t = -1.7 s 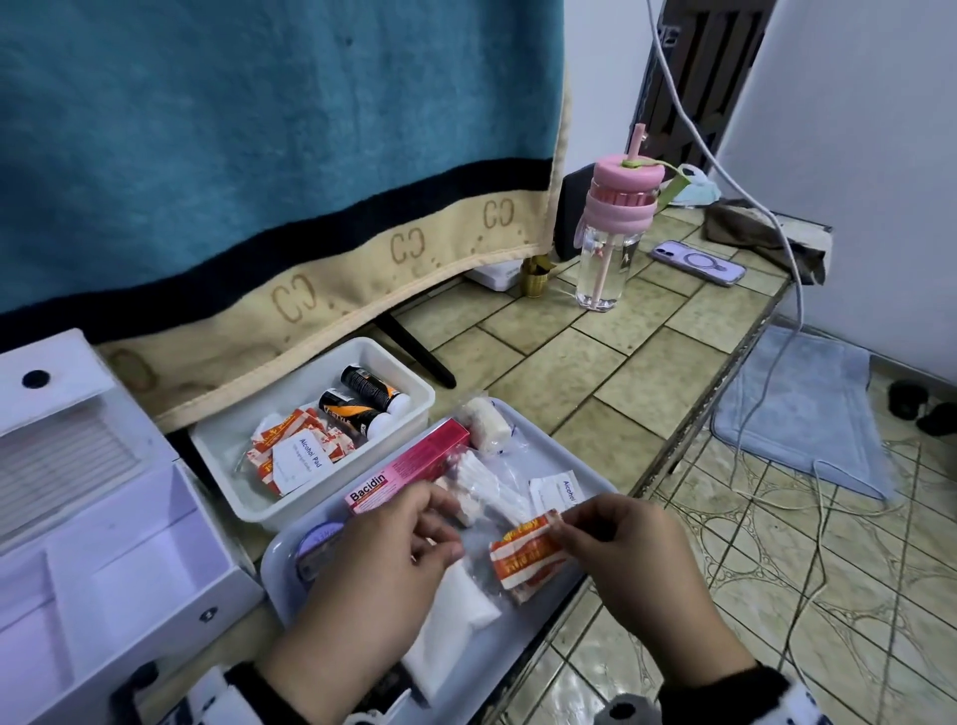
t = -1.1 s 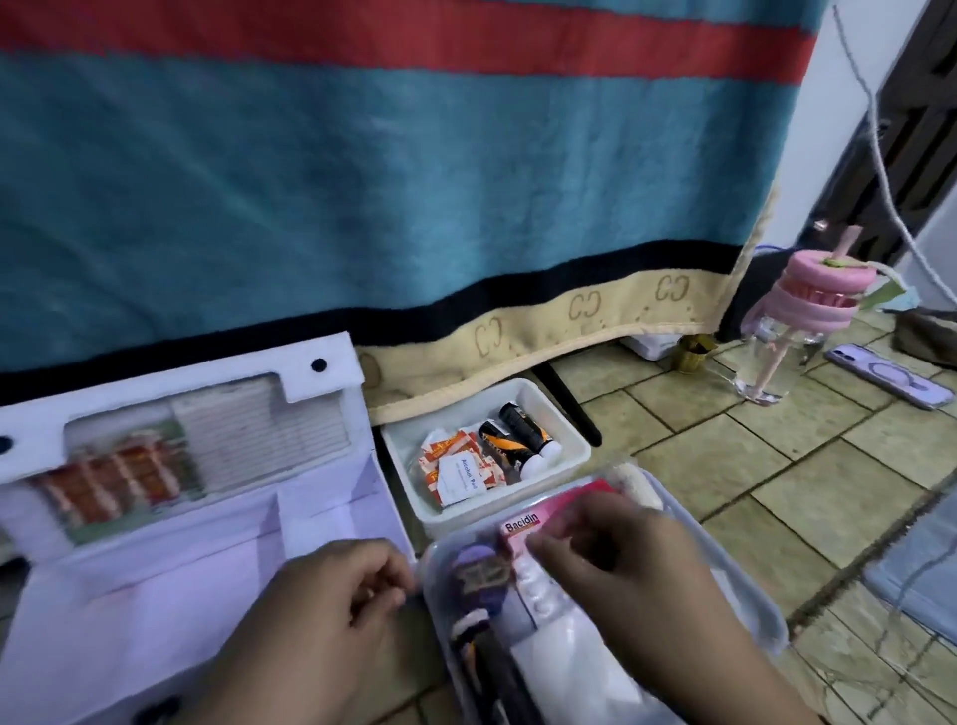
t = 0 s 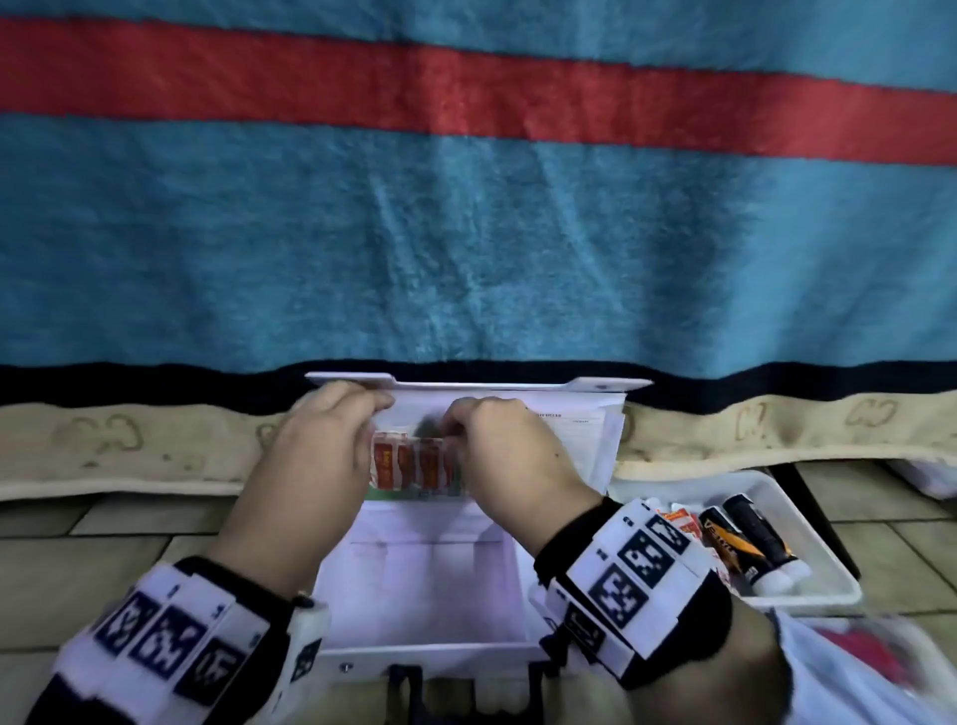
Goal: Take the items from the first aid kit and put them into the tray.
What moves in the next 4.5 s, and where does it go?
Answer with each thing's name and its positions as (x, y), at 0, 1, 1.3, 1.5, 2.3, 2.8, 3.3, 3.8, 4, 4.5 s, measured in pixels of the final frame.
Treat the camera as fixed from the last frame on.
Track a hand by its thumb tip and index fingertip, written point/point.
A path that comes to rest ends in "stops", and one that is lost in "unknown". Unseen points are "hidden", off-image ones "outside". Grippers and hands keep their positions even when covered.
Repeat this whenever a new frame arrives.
orange plaster strip: (392, 463) (397, 405) (409, 402) (498, 441) outside outside outside outside stops
orange plaster strip: (437, 466) (434, 441) (472, 380) (635, 411) outside outside outside hidden hidden hidden
left hand: (363, 422)/(391, 403) (369, 401)/(382, 385) (391, 377)/(390, 380) (482, 400)/(481, 405) outside outside/(862, 715) outside (806, 693)/(785, 676) (643, 573)/(636, 549) (416, 448)/(432, 391)
right hand: (454, 436)/(424, 425) (471, 421)/(451, 401) (493, 370)/(499, 377) (656, 376)/(689, 404) outside outside outside outside (786, 629)/(783, 612) (542, 434)/(531, 380)

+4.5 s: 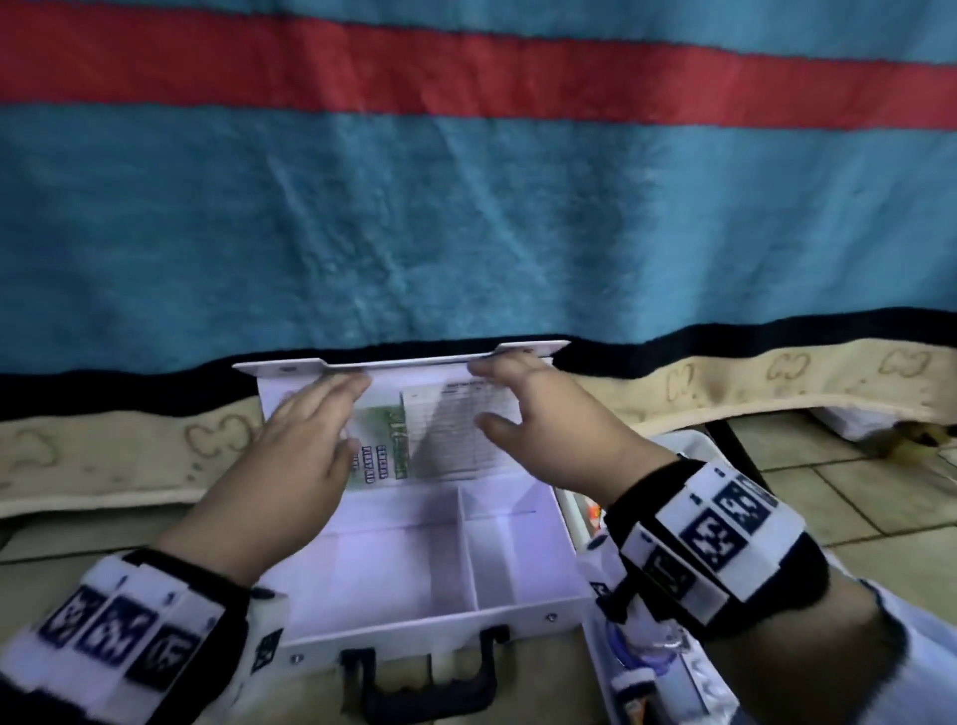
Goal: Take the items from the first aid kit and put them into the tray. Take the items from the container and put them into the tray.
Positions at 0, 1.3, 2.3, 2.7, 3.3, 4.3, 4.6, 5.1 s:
green first aid guide: (377, 445) (456, 356) (763, 551) (806, 585) (922, 577) outside stops
white printed paper sheet: (456, 431) (550, 321) (935, 622) (885, 616) outside stops
black and orange tube with white cap: (674, 500) (674, 500) (674, 500) (674, 500) (674, 500) (674, 500) (674, 500) (714, 503)
left hand: (354, 436)/(368, 378) (420, 374)/(414, 388) (755, 575)/(785, 598) (804, 613)/(821, 645) (903, 591)/(914, 586) (578, 564)/(546, 585) (579, 557)/(575, 606) (630, 598)/(545, 611)
right hand: (477, 410)/(466, 358) (626, 325)/(623, 332) outside (937, 626)/(950, 636) outside (878, 527)/(875, 513) (719, 499)/(688, 500) (697, 480)/(693, 493)

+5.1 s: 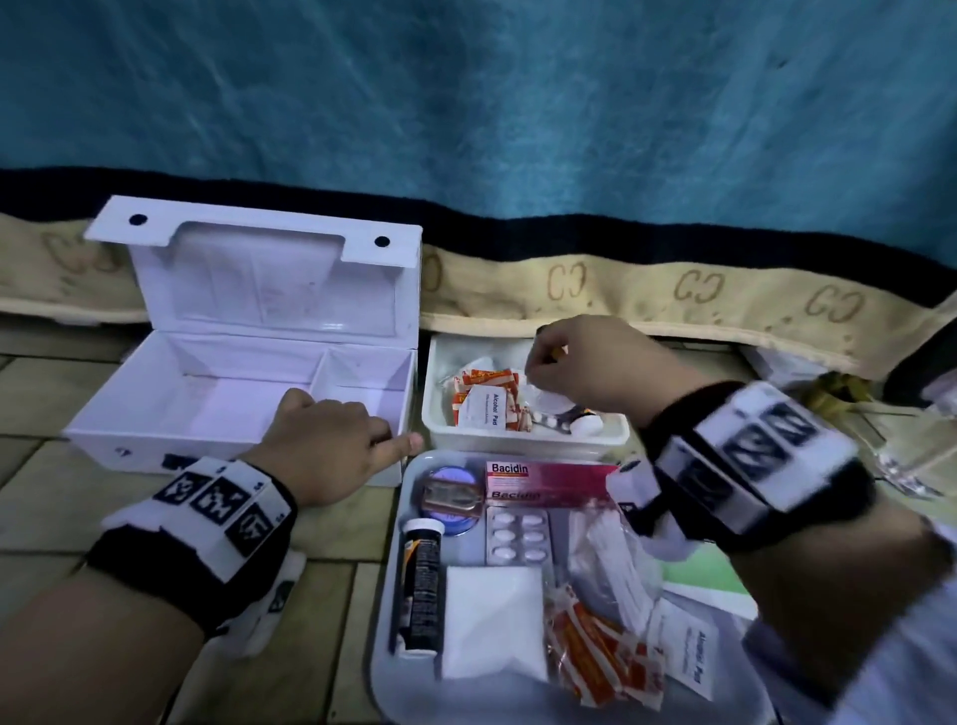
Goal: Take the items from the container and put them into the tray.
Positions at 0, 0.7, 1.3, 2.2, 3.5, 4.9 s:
black and orange tube with white cap: (550, 395) (469, 567) stops
black tube with white cap: (585, 423) (585, 423) (559, 376) (507, 563) stops
blister pack of round pills: (547, 423) (547, 423) (547, 423) (547, 423) (579, 546) (563, 556)
right hand: (529, 365)/(525, 379) (445, 591)/(441, 541) (554, 416)/(566, 408) (536, 507)/(544, 522) (623, 564)/(616, 579) (498, 423)/(505, 422)

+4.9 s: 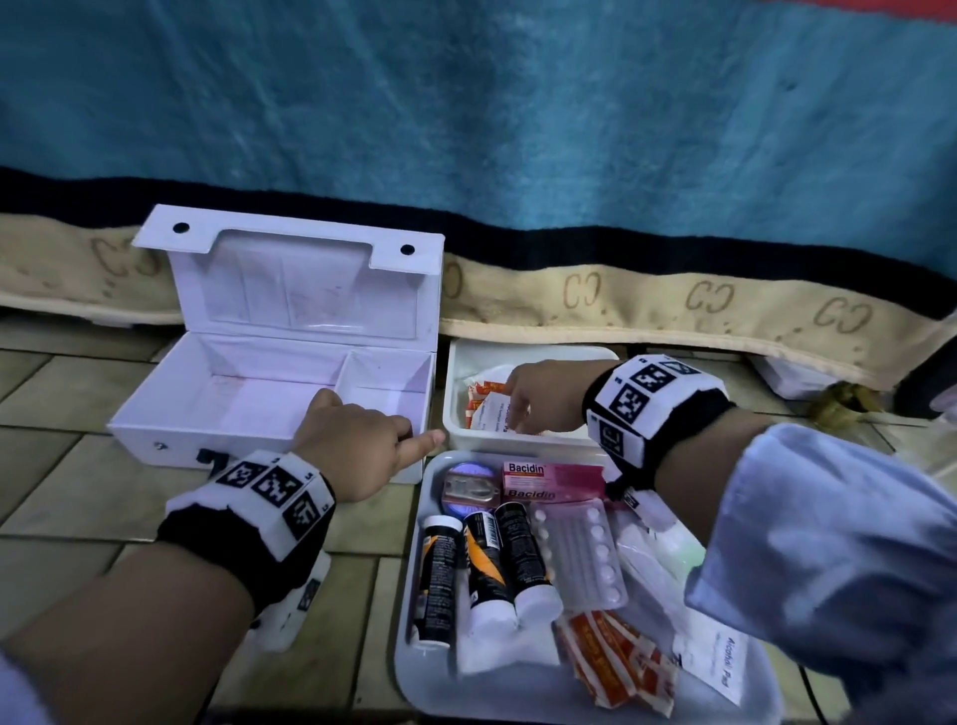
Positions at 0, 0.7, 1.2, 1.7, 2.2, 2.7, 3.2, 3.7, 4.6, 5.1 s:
white alcohol pad packet: (495, 413) (644, 396) (787, 663) (745, 660) stops
orange plaster strip: hidden (497, 390) (497, 390) (497, 390) (497, 390) (522, 378) (658, 655) (609, 642) (621, 627) (621, 627)
orange plaster strip: hidden hidden hidden hidden hidden hidden hidden hidden (516, 422) (501, 404)
left hand: (438, 434)/(394, 454) (435, 432)/(395, 455) (420, 427)/(429, 434) (426, 427)/(419, 434) (429, 432)/(403, 441) (429, 434)/(412, 446) (419, 427)/(425, 427) (430, 428)/(406, 441) (427, 428)/(419, 430) (435, 430)/(394, 450)
right hand: (515, 426)/(521, 425) (642, 387)/(633, 351) (787, 656)/(778, 629) (675, 499)/(704, 495) (539, 415)/(530, 417) (552, 373)/(543, 377) (681, 622)/(677, 635) (616, 636)/(633, 604) (618, 460)/(616, 434) (525, 411)/(542, 412)

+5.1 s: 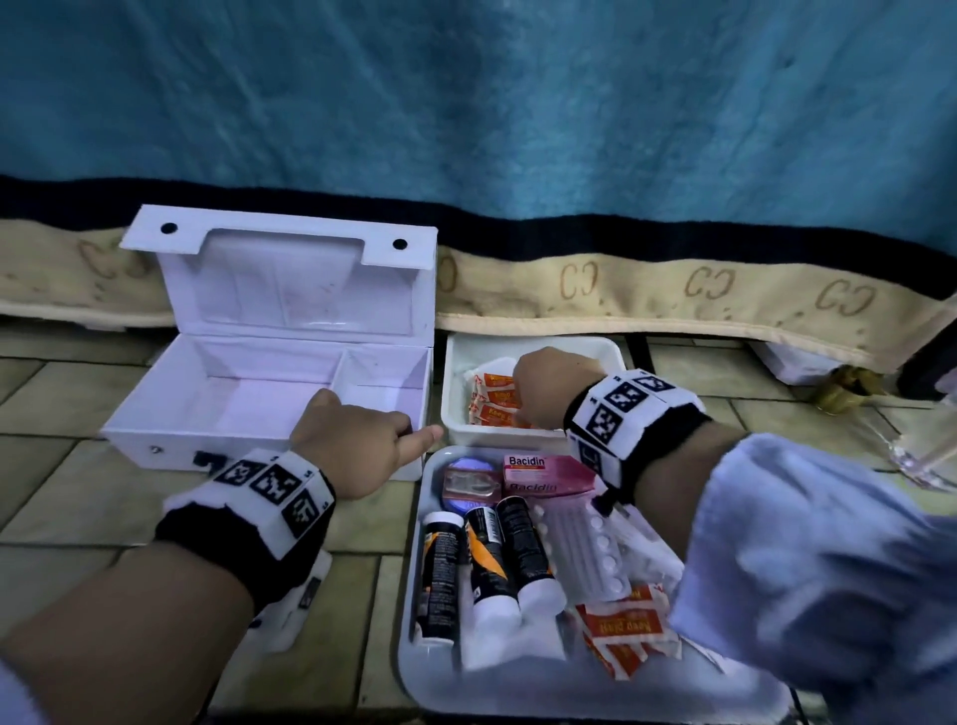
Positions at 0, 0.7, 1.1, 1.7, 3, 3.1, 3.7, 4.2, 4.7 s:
orange plaster strip: (499, 398) (559, 383) (706, 573) (655, 611) stops
orange plaster strip: hidden (515, 405) (515, 405) (515, 405) (654, 570) (674, 635) (612, 666) stops
left hand: (433, 426)/(393, 447) (435, 425)/(390, 449) (429, 426)/(403, 444) (426, 424)/(401, 437) (428, 424)/(402, 445) (426, 426)/(411, 435) (425, 425)/(406, 438) (423, 426)/(417, 430) (424, 424)/(414, 433)
right hand: (524, 405)/(541, 405) (577, 398)/(585, 401) (716, 559)/(729, 584) (615, 448)/(624, 448) (661, 559)/(648, 543) (679, 627)/(660, 611) (609, 504)/(635, 508) (534, 413)/(537, 413) (542, 389)/(528, 399)

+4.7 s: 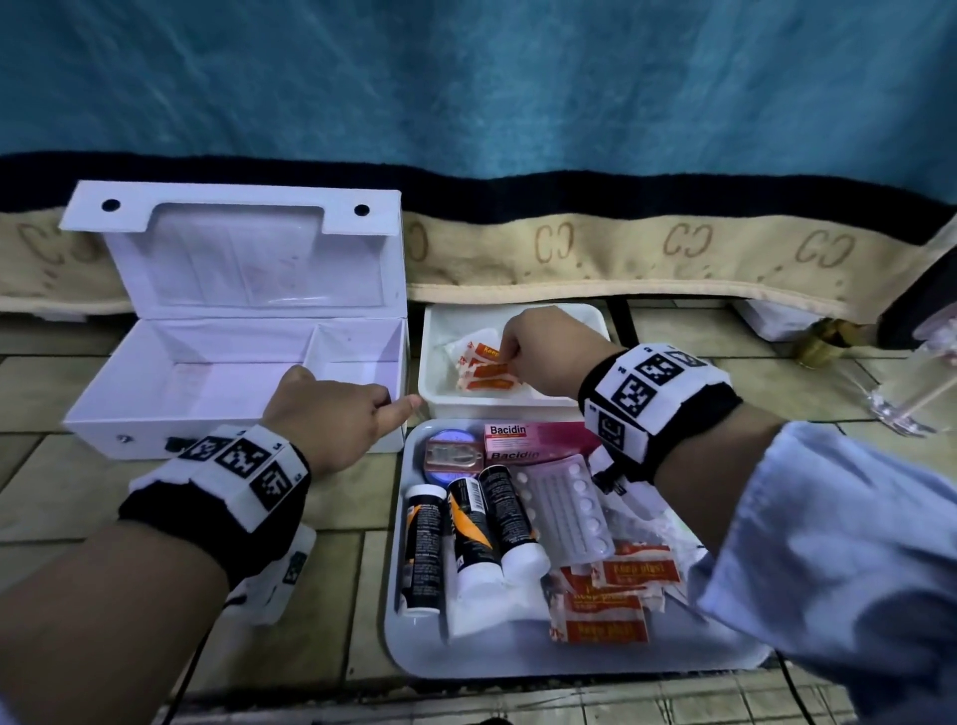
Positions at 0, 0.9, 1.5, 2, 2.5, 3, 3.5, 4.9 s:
orange plaster strip: (492, 377) (494, 382) (601, 382) (657, 618) (643, 624) stops
orange plaster strip: hidden hidden (498, 369) (498, 369) (498, 369) (480, 361) (481, 361) (588, 593)
left hand: (401, 398)/(392, 408) (402, 398)/(378, 419) (397, 400)/(403, 396) (395, 401)/(404, 400) (395, 401)/(406, 398) (406, 400)/(374, 420) (402, 398)/(394, 404) (392, 401)/(412, 393)
right hand: (521, 356)/(508, 368) (521, 358)/(519, 358) (615, 369)/(628, 369) (680, 593)/(686, 595) (601, 393)/(622, 407) (510, 385)/(508, 401) (510, 363)/(497, 369) (621, 619)/(620, 602)

